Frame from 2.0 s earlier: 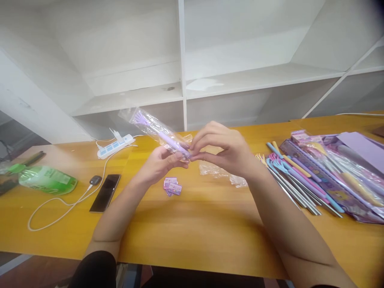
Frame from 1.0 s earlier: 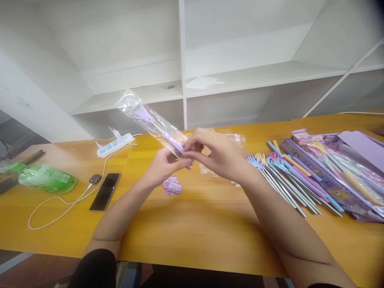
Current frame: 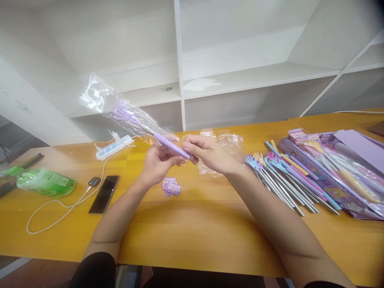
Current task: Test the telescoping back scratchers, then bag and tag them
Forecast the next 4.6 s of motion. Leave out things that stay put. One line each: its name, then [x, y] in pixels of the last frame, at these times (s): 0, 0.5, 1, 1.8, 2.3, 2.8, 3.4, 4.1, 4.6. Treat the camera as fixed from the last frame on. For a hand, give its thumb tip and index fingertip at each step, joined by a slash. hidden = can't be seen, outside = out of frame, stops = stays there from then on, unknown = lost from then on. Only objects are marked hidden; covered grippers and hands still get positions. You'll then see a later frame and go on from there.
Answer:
purple back scratcher: [155, 135] [159, 131] [160, 155] [179, 179] [182, 182] [184, 183] [183, 186] [185, 188] [179, 183]
clear plastic bag: [129, 117] [148, 119] [153, 146] [178, 171] [184, 171] [185, 172] [183, 177] [185, 178] [179, 177]
purple tag card: hidden hidden hidden hidden hidden [206, 133] [194, 166] [199, 139] [204, 133]
left hand: [188, 157]/[179, 147] [180, 155]/[181, 145] [154, 131]/[156, 129] [182, 147]/[173, 130] [190, 160]/[192, 150] [188, 155]/[190, 146] [187, 157]/[190, 146] [190, 156]/[189, 142] [176, 146]/[181, 153]
right hand: [181, 144]/[189, 156] [182, 147]/[189, 159] [180, 177]/[180, 181] unknown

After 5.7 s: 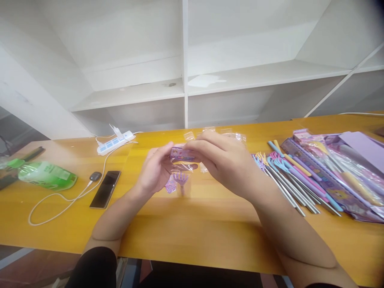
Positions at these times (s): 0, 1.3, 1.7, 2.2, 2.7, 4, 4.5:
purple back scratcher: [182, 183] [187, 182] [188, 180] [183, 177] [182, 173] hidden hidden
clear plastic bag: [182, 178] [187, 176] [188, 170] [183, 166] [184, 165] [193, 154] [188, 161]
purple tag card: [184, 155] [188, 158] [188, 146] [183, 143] [189, 145] [195, 149] [189, 159]
left hand: [176, 142]/[185, 154] [182, 148]/[197, 144] [189, 150]/[196, 157] [184, 149]/[188, 160] [188, 152]/[189, 163] [193, 159]/[190, 179] [197, 162]/[192, 178]
right hand: [199, 152]/[185, 151] [196, 144]/[187, 137] [199, 140]/[187, 142] [193, 152]/[188, 149] [191, 147]/[185, 134] [184, 150]/[203, 157] [187, 145]/[194, 162]

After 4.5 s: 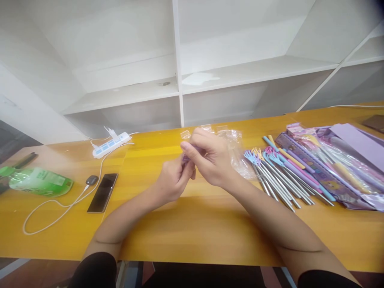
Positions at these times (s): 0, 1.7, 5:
left hand: [194, 161]/[190, 177] [227, 198]/[233, 196] unknown
right hand: [183, 145]/[190, 161] [341, 150]/[349, 156] [202, 195]/[203, 198]

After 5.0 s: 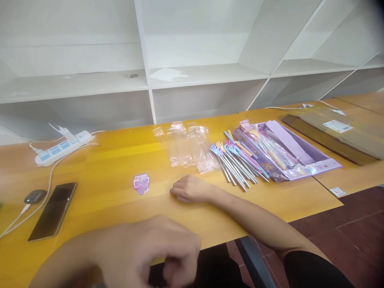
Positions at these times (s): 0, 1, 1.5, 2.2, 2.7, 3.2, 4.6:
light blue scratcher handle: [228, 137] [228, 137] [226, 135] [157, 172] [149, 147] [128, 152] [103, 141]
telescoping metal rod with blue claw: hidden [240, 136] [229, 129] [192, 118] [231, 107] [210, 115] [174, 116]
right hand: [175, 192]/[177, 195] [239, 141]/[241, 143] [223, 135]/[228, 132] [172, 124]/[179, 135] [258, 63]/[220, 107] [235, 79]/[219, 103] [202, 110]/[198, 96]

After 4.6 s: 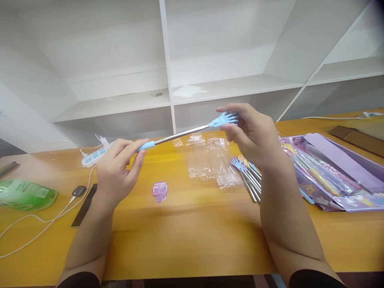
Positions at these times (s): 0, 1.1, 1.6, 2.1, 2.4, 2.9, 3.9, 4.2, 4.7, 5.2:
light blue scratcher handle: [136, 150] [148, 155] [149, 156] [150, 156] [150, 155] [144, 154] [135, 159] [119, 150] hidden hidden
telescoping metal rod with blue claw: [195, 130] [186, 143] [186, 145] [186, 145] [186, 146] [182, 146] [177, 150] [179, 136] [185, 125] [185, 122]
left hand: [142, 151]/[150, 142] [152, 157]/[161, 149] [155, 158]/[163, 151] [156, 157]/[164, 152] [156, 158]/[164, 152] [154, 156]/[155, 147] [153, 156]/[153, 156] [137, 147]/[137, 147] [119, 140]/[120, 139] [105, 135]/[107, 134]
right hand: [222, 125]/[217, 112] [197, 142]/[194, 139] [193, 145]/[193, 144] [192, 144]/[194, 145] [192, 143]/[195, 146] [189, 147]/[194, 143] [187, 146]/[184, 149] [204, 128]/[207, 132] [235, 115]/[233, 117] [252, 111]/[246, 112]

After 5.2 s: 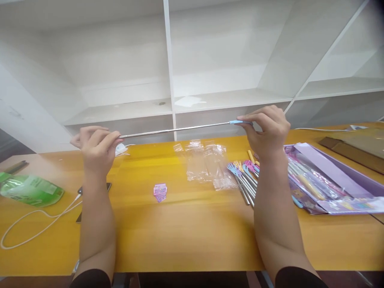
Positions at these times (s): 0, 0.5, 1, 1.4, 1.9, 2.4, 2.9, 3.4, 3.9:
telescoping metal rod with blue claw: [185, 129] [203, 125] [205, 124] [200, 124] [191, 129] [182, 133] [178, 142] [178, 158] [177, 158]
left hand: [118, 137]/[119, 137] [109, 138]/[106, 137] [114, 138]/[113, 137] [109, 140]/[110, 138] [127, 142]/[127, 141] [130, 142]/[131, 143] [146, 147]/[146, 150] [165, 158]/[165, 158] [170, 159]/[167, 161]
right hand: [241, 122]/[237, 123] [276, 102]/[285, 117] [283, 118]/[277, 110] [283, 120]/[274, 114] [250, 120]/[241, 121] [227, 128]/[215, 128] [212, 139]/[197, 138] [200, 152]/[185, 152] [195, 156]/[180, 156]

